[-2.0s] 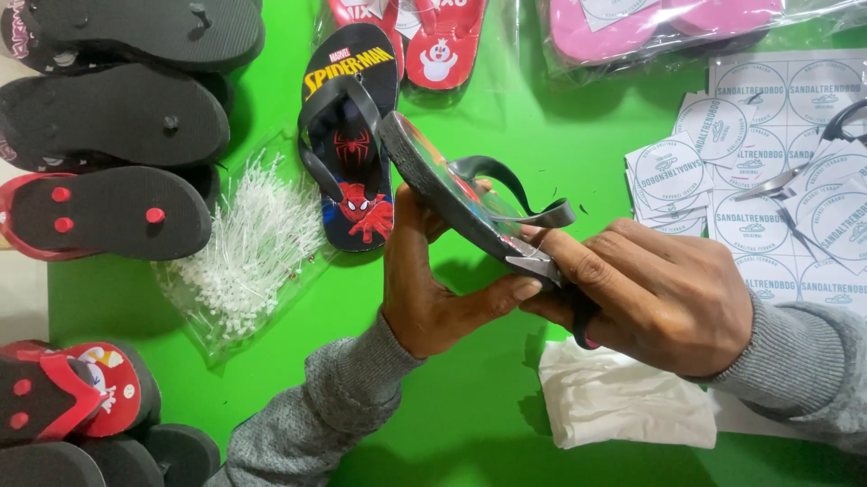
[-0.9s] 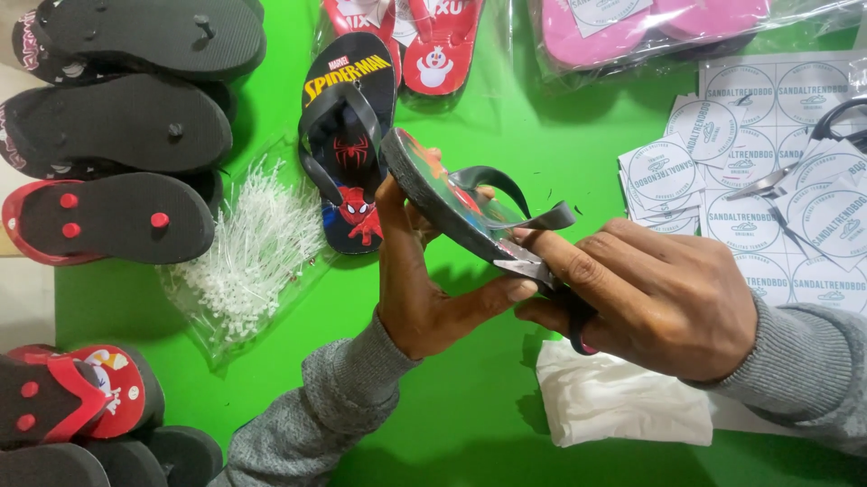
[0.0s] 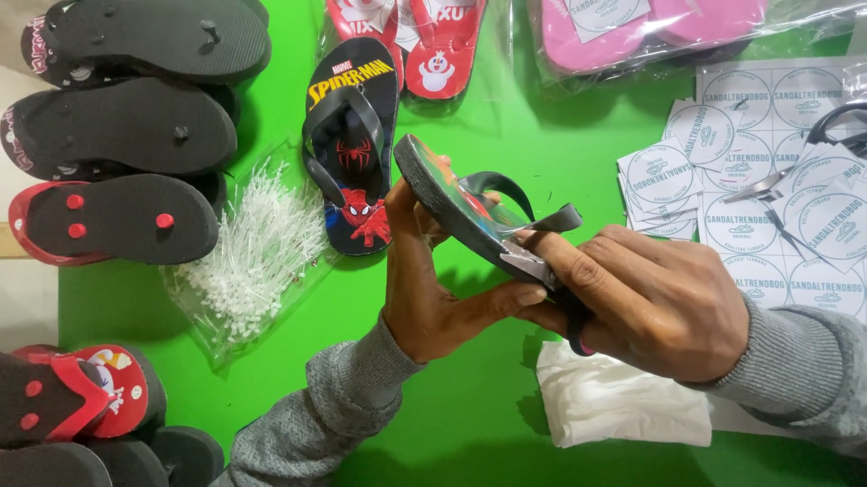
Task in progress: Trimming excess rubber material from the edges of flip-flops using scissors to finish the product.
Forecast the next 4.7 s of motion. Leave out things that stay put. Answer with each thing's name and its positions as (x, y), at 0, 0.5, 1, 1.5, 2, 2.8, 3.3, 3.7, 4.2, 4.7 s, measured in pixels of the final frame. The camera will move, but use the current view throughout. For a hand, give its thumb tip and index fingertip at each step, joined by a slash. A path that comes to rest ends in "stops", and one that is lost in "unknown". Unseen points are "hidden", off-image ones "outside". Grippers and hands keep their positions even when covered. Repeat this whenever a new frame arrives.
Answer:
black Spider-Man flip-flop: (481, 225) (465, 210) (482, 222) (469, 256) (467, 263) (473, 234) (449, 219) (454, 232) (461, 240) (469, 244)
scissors with black and pink handles: (562, 291) (573, 294) (574, 272) (578, 284) (576, 285) (592, 277) (562, 294) (561, 306) stops
left hand: (533, 292)/(442, 168) (507, 270)/(446, 168) (506, 258)/(446, 167) (501, 289)/(506, 232) (491, 283)/(513, 253) (486, 256)/(500, 227) (445, 215)/(444, 180) (450, 239)/(449, 207) (461, 248)/(460, 216) (471, 255)/(471, 230)
right hand: (539, 293)/(544, 240) (523, 309)/(541, 233) (527, 308)/(540, 236) (530, 324)/(544, 264) (530, 318)/(549, 270) (540, 294)/(561, 255) (526, 363)/(522, 247) (526, 371)/(523, 258) (523, 370)/(521, 257) (523, 355)/(525, 259)

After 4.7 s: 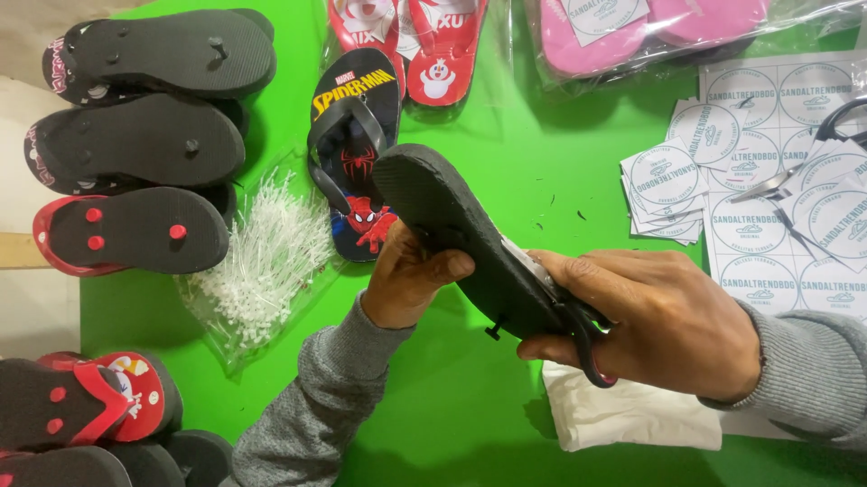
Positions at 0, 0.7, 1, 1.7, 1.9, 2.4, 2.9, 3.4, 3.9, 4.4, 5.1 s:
black Spider-Man flip-flop: (471, 246) (489, 257) (495, 260) (512, 270) (509, 270) (519, 269) (469, 208) (459, 201) (448, 195) (447, 210) (425, 192)
scissors with black and pink handles: (566, 306) (568, 304) (570, 307) (579, 303) (581, 300) (599, 286) (603, 262) (590, 270) (591, 281) (604, 269) (588, 261)
left hand: (473, 257)/(473, 232) (492, 274)/(496, 250) (501, 282)/(507, 252) (524, 301)/(530, 266) (523, 300)/(527, 267) (525, 294)/(529, 254) (476, 229)/(472, 180) (493, 244)/(457, 159) (489, 239)/(439, 158) (512, 258)/(446, 169) (451, 232)/(411, 149)
right hand: (526, 356)/(526, 260) (528, 355)/(529, 250) (528, 363)/(532, 247) (534, 372)/(541, 240) (537, 367)/(535, 244) (549, 360)/(548, 235) (557, 279)/(566, 216) (535, 296)/(547, 216) (541, 266)/(545, 229) (540, 267)/(559, 224) (543, 255)/(552, 217)

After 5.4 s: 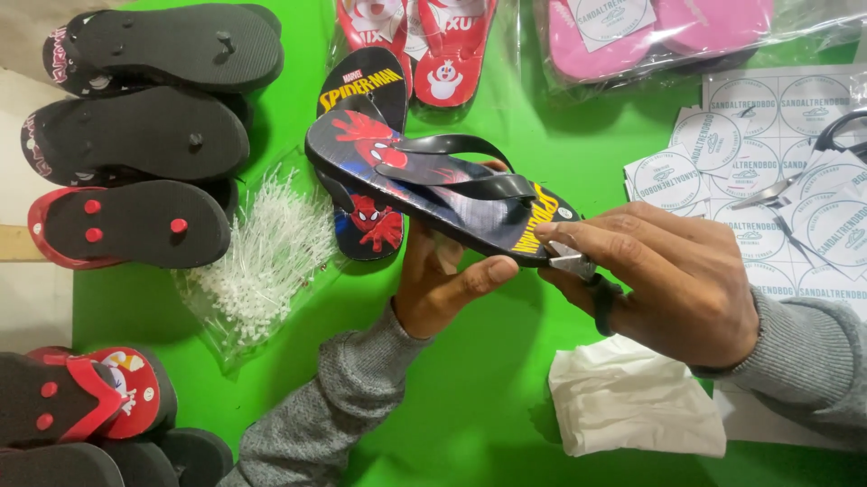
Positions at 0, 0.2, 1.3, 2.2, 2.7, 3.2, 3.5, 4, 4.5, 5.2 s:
black Spider-Man flip-flop: (440, 187) (437, 187) (412, 162) (412, 162) (412, 159) (418, 159) (417, 160) (421, 163) (426, 167) (432, 178)
scissors with black and pink handles: (593, 279) (587, 287) (554, 259) (555, 262) (557, 266) (557, 265) (556, 266) (556, 269) stops
left hand: (510, 260)/(473, 173) (500, 266)/(488, 181) (459, 235)/(431, 153) (474, 240)/(423, 152) (492, 247)/(433, 159) (501, 250)/(434, 161) (506, 254)/(432, 159) (513, 261)/(439, 164) (519, 267)/(444, 171) (530, 273)/(462, 182)
right hand: (544, 262)/(550, 230) (534, 274)/(540, 236) (533, 267)/(525, 211) (538, 274)/(525, 217) (537, 291)/(526, 220) (538, 289)/(526, 222) (537, 292)/(528, 221) stops

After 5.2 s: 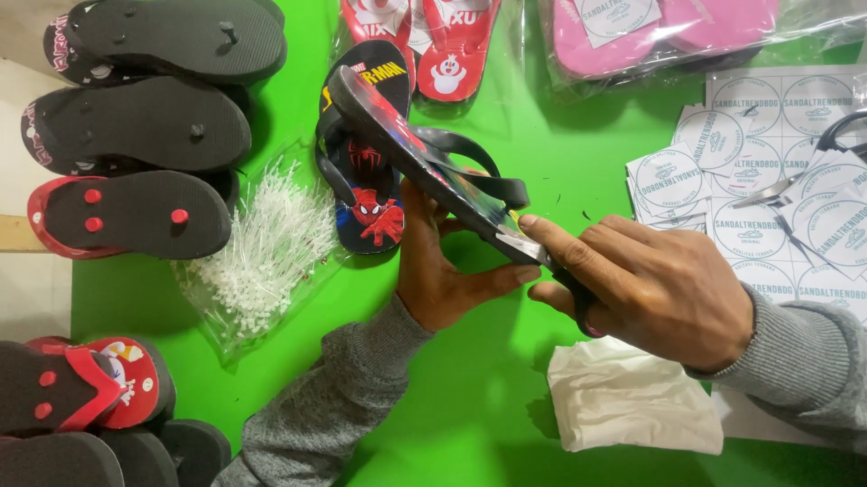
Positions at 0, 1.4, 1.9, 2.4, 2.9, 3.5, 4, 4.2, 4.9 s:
black Spider-Man flip-flop: (436, 173) (469, 180) (527, 160) (552, 169) (483, 178) (374, 166) (396, 150) (398, 142) (418, 139)
scissors with black and pink handles: (559, 272) (568, 277) (728, 167) (774, 106) (681, 154) (599, 219) (557, 263) (556, 266) (555, 271)
left hand: (533, 269)/(466, 177) (541, 286)/(488, 187) (413, 241)/(501, 165) (365, 206)/(469, 167) (434, 200)/(468, 169) (447, 218)/(442, 166) (475, 233)/(440, 159) (478, 233)/(444, 160) (498, 245)/(434, 148)
right hand: (537, 293)/(531, 223) (542, 294)/(549, 230) (620, 194)/(689, 105) (671, 143)/(696, 66) (617, 170)/(611, 146) (555, 262)/(551, 174) (540, 290)/(529, 218) (540, 300)/(528, 226) (536, 310)/(527, 228)

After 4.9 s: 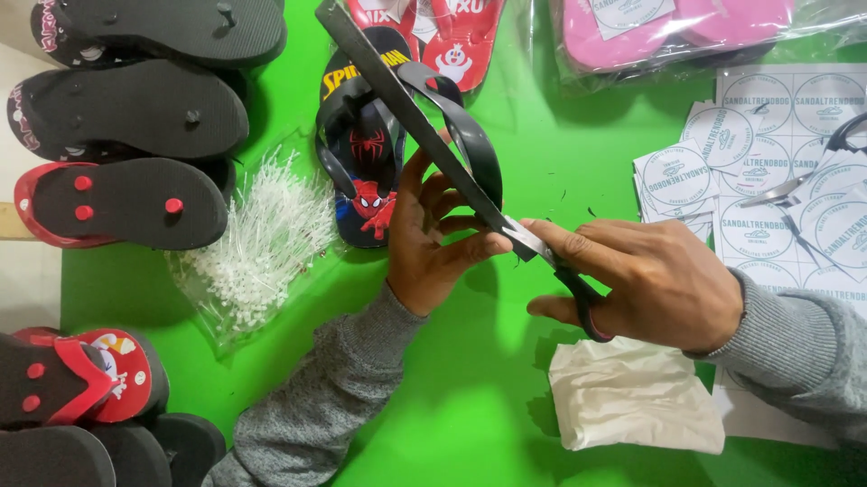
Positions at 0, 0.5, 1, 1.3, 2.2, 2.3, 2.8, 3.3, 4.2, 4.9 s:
black Spider-Man flip-flop: (423, 130) (432, 147) (439, 147) (444, 154) (457, 168) (458, 165) (458, 132) (453, 129) (485, 131) (544, 156)
scissors with black and pink handles: (559, 268) (559, 267) (562, 267) (561, 267) (562, 266) (563, 265) (575, 239) (580, 230) (585, 223) (728, 112)
left hand: (503, 241)/(439, 140) (514, 253)/(445, 151) (522, 259)/(453, 156) (527, 263)/(460, 162) (535, 270)/(475, 174) (536, 266)/(475, 175) (497, 216)/(447, 166) (480, 203)/(434, 162) (473, 201)/(445, 160) (478, 206)/(474, 159)
right hand: (539, 307)/(532, 224) (541, 297)/(537, 220) (538, 294)/(538, 219) (537, 290)/(541, 219) (536, 286)/(548, 218) (535, 287)/(548, 218) (539, 280)/(546, 193) (544, 268)/(551, 184) (545, 260)/(554, 181) (636, 139)/(678, 56)

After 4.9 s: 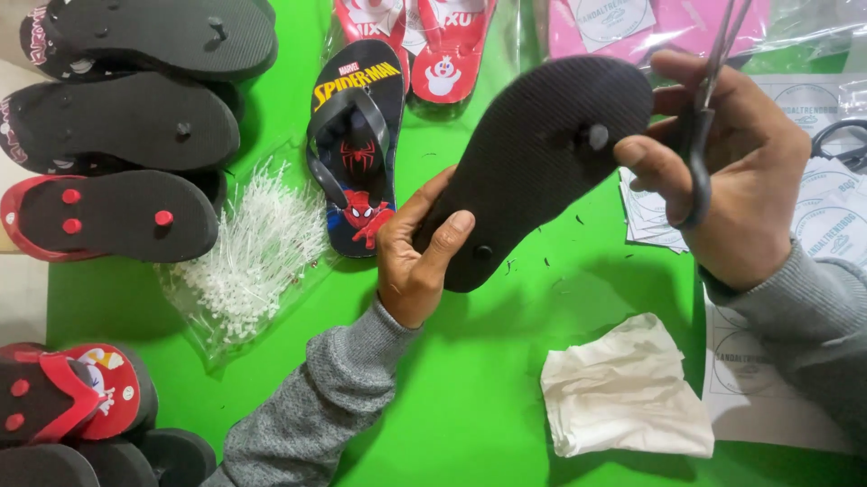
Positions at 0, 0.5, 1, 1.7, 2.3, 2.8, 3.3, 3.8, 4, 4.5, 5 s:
black Spider-Man flip-flop: (528, 165) (553, 163) (448, 224) (384, 186) (400, 164) (413, 150) (408, 154) (413, 157) (413, 158) (418, 160) (430, 162)
scissors with black and pink handles: (702, 122) (729, 102) (617, 181) (572, 250) (560, 263) (558, 250) stops
left hand: (465, 214)/(460, 168) (405, 212)/(427, 147) (459, 256)/(447, 167) (430, 236)/(414, 155) (462, 229)/(400, 155) (447, 214)/(408, 185) (446, 213)/(410, 178) (451, 216)/(414, 181) (452, 216)/(415, 184) (456, 220)/(415, 183) (463, 223)/(422, 188)
right hand: (615, 148)/(653, 68) (675, 92)/(669, 65) (580, 183)/(565, 163) (535, 289)/(543, 203) (526, 292)/(535, 215) (530, 274)/(537, 210) (534, 266)/(540, 204) (541, 267)/(544, 204) stops

